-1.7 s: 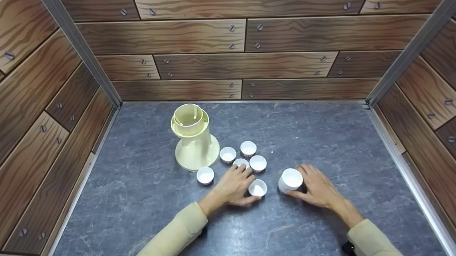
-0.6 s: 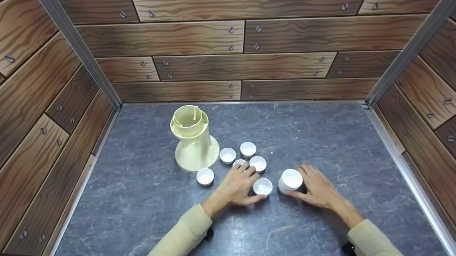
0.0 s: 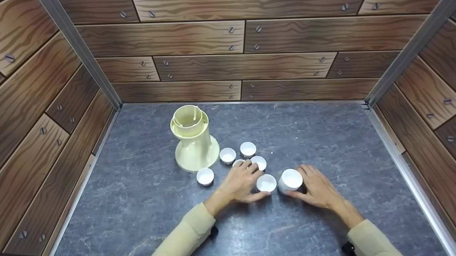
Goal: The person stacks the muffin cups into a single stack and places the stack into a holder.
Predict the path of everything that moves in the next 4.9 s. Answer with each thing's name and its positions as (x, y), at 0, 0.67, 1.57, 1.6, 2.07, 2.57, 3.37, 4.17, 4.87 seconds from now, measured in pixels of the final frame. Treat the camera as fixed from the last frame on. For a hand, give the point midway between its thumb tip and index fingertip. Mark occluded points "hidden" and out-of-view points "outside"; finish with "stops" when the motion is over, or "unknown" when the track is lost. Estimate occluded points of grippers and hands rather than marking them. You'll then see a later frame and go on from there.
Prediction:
white paper muffin cup: (266, 183) (271, 178) (275, 174) (275, 174) (279, 175) (285, 175) (294, 177) stops
left hand: (270, 186) (275, 180) (279, 177) (279, 177) (283, 177) (288, 178) (297, 179) stops

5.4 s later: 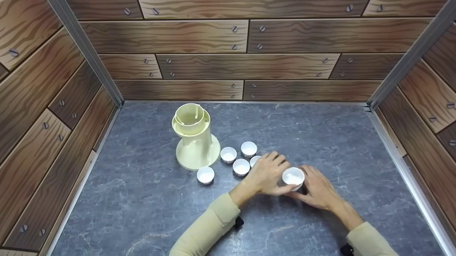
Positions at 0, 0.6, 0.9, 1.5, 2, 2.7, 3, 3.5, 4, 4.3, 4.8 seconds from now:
left hand: (297, 178) (297, 180) (297, 180) (296, 180) (296, 180) (279, 175) (270, 175) (256, 174) (239, 176) (231, 175) (221, 176)

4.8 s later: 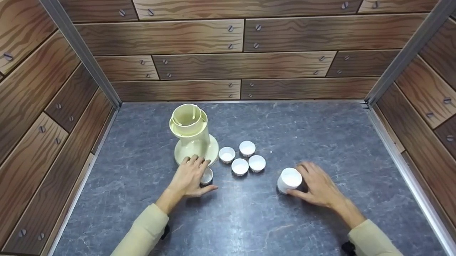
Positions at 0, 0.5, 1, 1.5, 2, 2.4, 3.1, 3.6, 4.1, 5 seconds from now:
white paper muffin cup: (207, 176) (206, 176) (205, 176) (205, 176) (206, 176) (207, 177) (214, 177) (219, 178) (227, 177) (243, 177)
left hand: (220, 177) (214, 178) (212, 180) (213, 179) (212, 179) (214, 179) (221, 180) (225, 181) (234, 178) (249, 178)

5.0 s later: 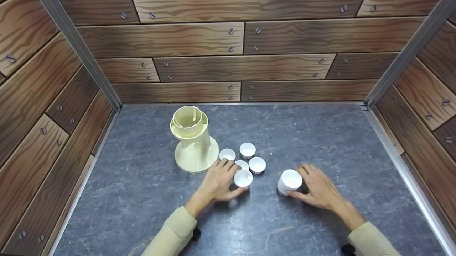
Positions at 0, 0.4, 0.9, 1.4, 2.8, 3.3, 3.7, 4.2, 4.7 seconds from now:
white paper muffin cup: (243, 178) (250, 178) (261, 179) (267, 178) (282, 176) (287, 176) (288, 176) (291, 177) (292, 178)
left hand: (249, 180) (256, 180) (267, 180) (272, 180) (287, 178) (291, 178) (293, 178) stops

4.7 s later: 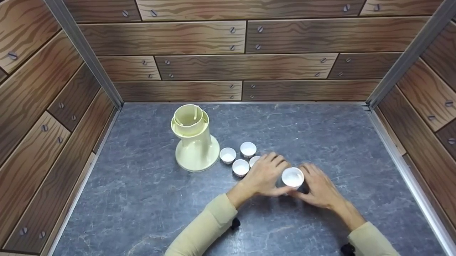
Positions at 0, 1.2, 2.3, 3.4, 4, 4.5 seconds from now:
left hand: (297, 179) (297, 179) (296, 180) (294, 180) (285, 176) (277, 174)

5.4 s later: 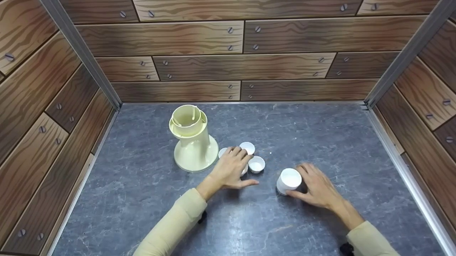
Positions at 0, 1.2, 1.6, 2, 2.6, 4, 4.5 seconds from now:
white paper muffin cup: (245, 169) (240, 167) (240, 168) (240, 168) (240, 171) (246, 179) (251, 180)
left hand: (261, 172) (247, 169) (247, 169) (247, 170) (247, 172) (252, 180) (258, 182)

